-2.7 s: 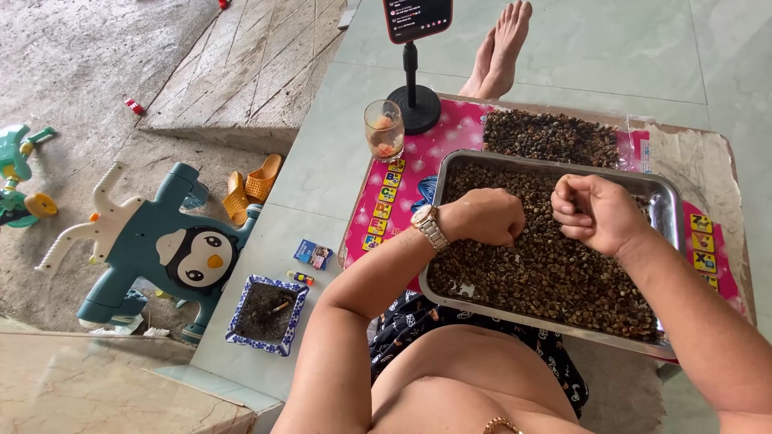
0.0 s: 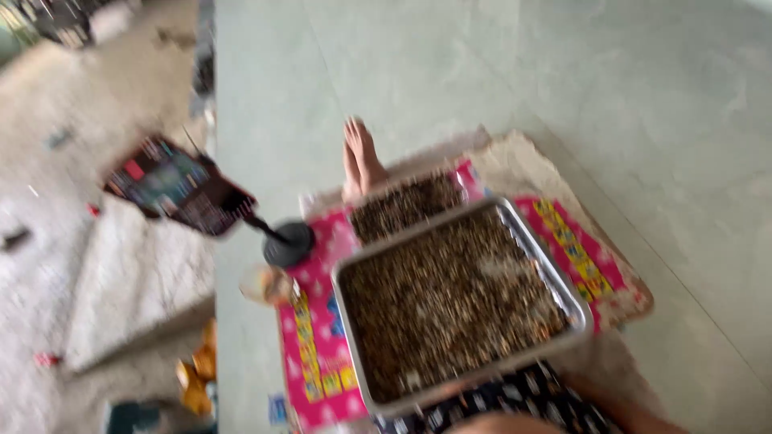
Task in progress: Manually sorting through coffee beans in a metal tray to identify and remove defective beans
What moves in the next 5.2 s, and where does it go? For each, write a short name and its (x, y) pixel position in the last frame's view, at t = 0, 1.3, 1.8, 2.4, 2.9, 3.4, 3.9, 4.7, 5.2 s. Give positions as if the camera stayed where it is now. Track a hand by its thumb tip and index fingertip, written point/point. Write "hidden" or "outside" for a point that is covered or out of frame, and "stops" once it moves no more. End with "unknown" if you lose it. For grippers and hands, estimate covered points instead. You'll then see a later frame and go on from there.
small handful of dark coffee beans: hidden hidden hidden (398, 249) (405, 259) hidden hidden hidden (397, 271)
left hand: (366, 400)/(372, 423) (425, 285)/(420, 265) (410, 261)/(416, 258) (406, 254)/(409, 253) (407, 262)/(400, 269) (419, 271)/(414, 266) (404, 277)/(406, 276) (398, 261)/(404, 277) (399, 275)/(400, 277)
right hand: (542, 337)/(536, 338) (446, 265)/(437, 241) (439, 240)/(436, 238) (446, 245)/(450, 241) (447, 248)/(451, 242) (446, 250)/(447, 243) (436, 255)/(450, 249) (443, 253)/(453, 253) (465, 195)/(448, 196)

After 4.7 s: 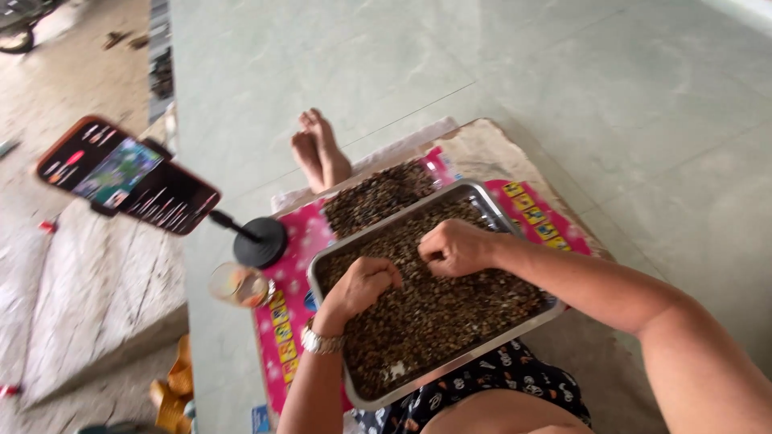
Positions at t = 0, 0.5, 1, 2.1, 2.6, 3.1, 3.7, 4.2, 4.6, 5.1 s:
left hand: (390, 272)/(398, 287) (392, 287)/(393, 289) (383, 280)/(390, 287) (385, 272)/(395, 276) (399, 294)/(399, 286) (392, 282)/(397, 283) (399, 295)/(398, 295) (389, 274)/(387, 290) (397, 275)/(393, 282) (400, 298)/(399, 299)
right hand: (433, 263)/(442, 262) (448, 206)/(433, 208) (714, 17)/(713, 12) (428, 275)/(432, 275) (417, 274)/(427, 275) (422, 262)/(421, 264) (422, 290)/(422, 285) (415, 285)/(425, 286) (419, 256)/(418, 262) (424, 295)/(430, 292)

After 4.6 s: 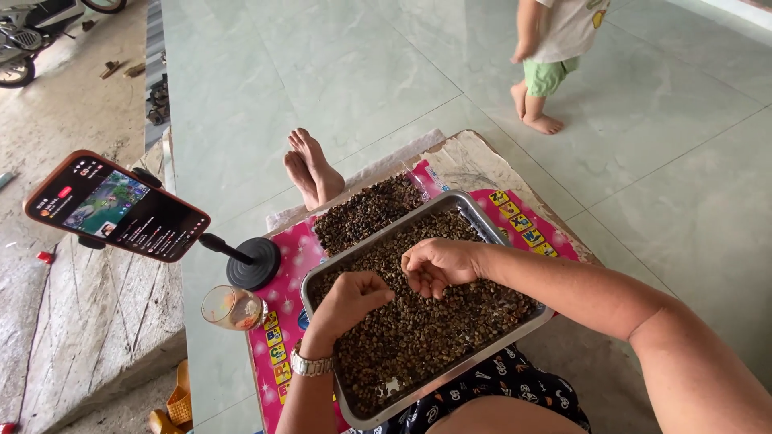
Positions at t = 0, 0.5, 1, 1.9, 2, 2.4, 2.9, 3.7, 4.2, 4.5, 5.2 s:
left hand: (389, 290)/(386, 297) (394, 313)/(394, 314) (390, 298)/(395, 297) (395, 279)/(395, 289) (387, 271)/(391, 284) (406, 308)/(403, 306) (397, 285)/(399, 289) (403, 289)/(404, 290) (417, 322)/(418, 308) (408, 301)/(409, 297) (403, 293)/(396, 302)
right hand: (410, 270)/(409, 276) (418, 308)/(424, 305) (407, 278)/(411, 284) (429, 288)/(430, 280) (425, 285)/(432, 279) (419, 259)/(432, 265) (432, 290)/(430, 283) (427, 267)/(435, 273) (439, 297)/(431, 292) (440, 296)/(439, 298) (433, 272)/(437, 275)

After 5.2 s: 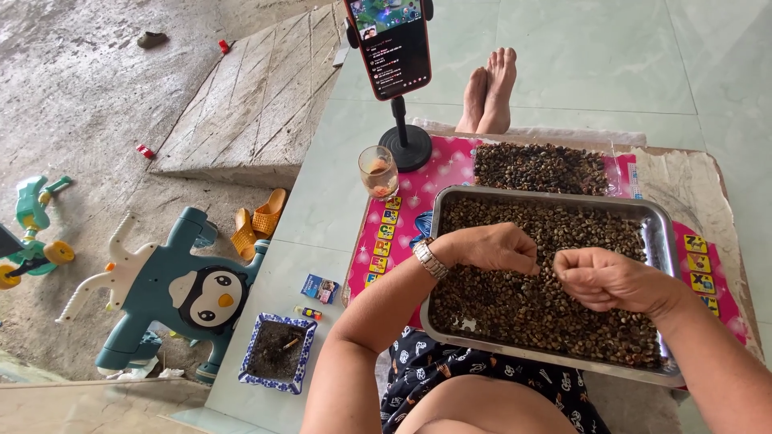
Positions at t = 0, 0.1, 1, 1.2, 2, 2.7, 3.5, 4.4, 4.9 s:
left hand: (532, 273)/(517, 276) (539, 274)/(517, 276) (530, 270)/(522, 266) (529, 267)/(520, 265) (513, 278)/(522, 267) (525, 256)/(527, 253) (510, 271)/(515, 270) (507, 289)/(494, 285) (498, 287)/(497, 279)
right hand: (568, 275)/(568, 279) (578, 267)/(575, 271) (541, 298)/(542, 300) (545, 292)/(543, 296) (546, 283)/(538, 278) (541, 280)/(539, 278) (553, 255)/(552, 263) (526, 294)/(527, 286) (534, 268)/(532, 259)

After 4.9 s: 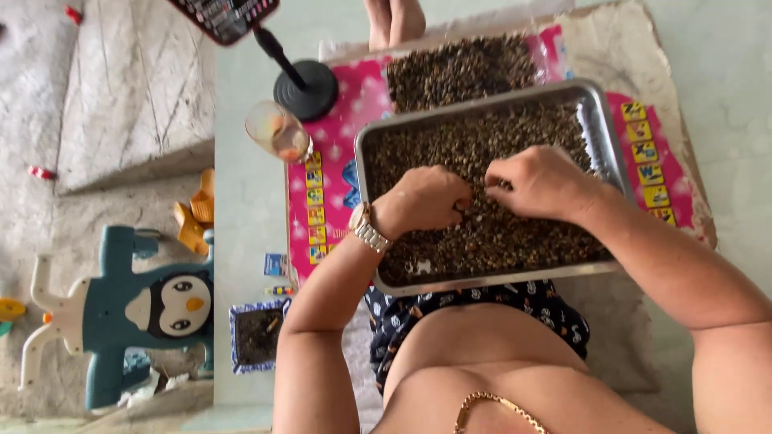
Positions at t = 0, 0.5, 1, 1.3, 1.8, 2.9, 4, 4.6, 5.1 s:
left hand: (457, 218)/(455, 210) (452, 169)/(460, 169) (457, 159)/(455, 158) (461, 164)/(454, 165) (466, 185)/(461, 186) (471, 182)/(454, 187) (472, 188)/(460, 187) (474, 206)/(462, 202) (472, 161)/(475, 167)
right hand: (492, 188)/(489, 179) (514, 136)/(507, 136) (476, 161)/(478, 152) (484, 163)/(480, 161) (515, 145)/(508, 149) (496, 181)/(495, 179) (484, 172)/(491, 177) (497, 180)/(496, 174) (494, 162)/(499, 170)

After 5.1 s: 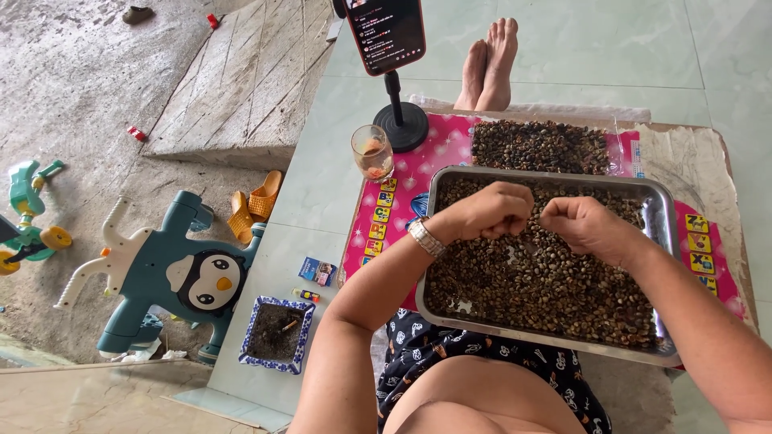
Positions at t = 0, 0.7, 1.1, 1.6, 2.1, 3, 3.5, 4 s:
left hand: (526, 213)/(526, 219) (509, 248)/(510, 249) (540, 80)/(531, 112) (485, 227)/(477, 229) (519, 248)/(518, 244) (519, 219)/(511, 218) (513, 247)/(514, 243) (520, 214)/(519, 215)
right hand: (541, 221)/(544, 230) (549, 214)/(540, 226) (586, 88)/(566, 121) (564, 235)/(562, 214) (543, 255)/(542, 241) (538, 228)/(538, 223) (570, 206)/(553, 203) (543, 242)/(539, 235)

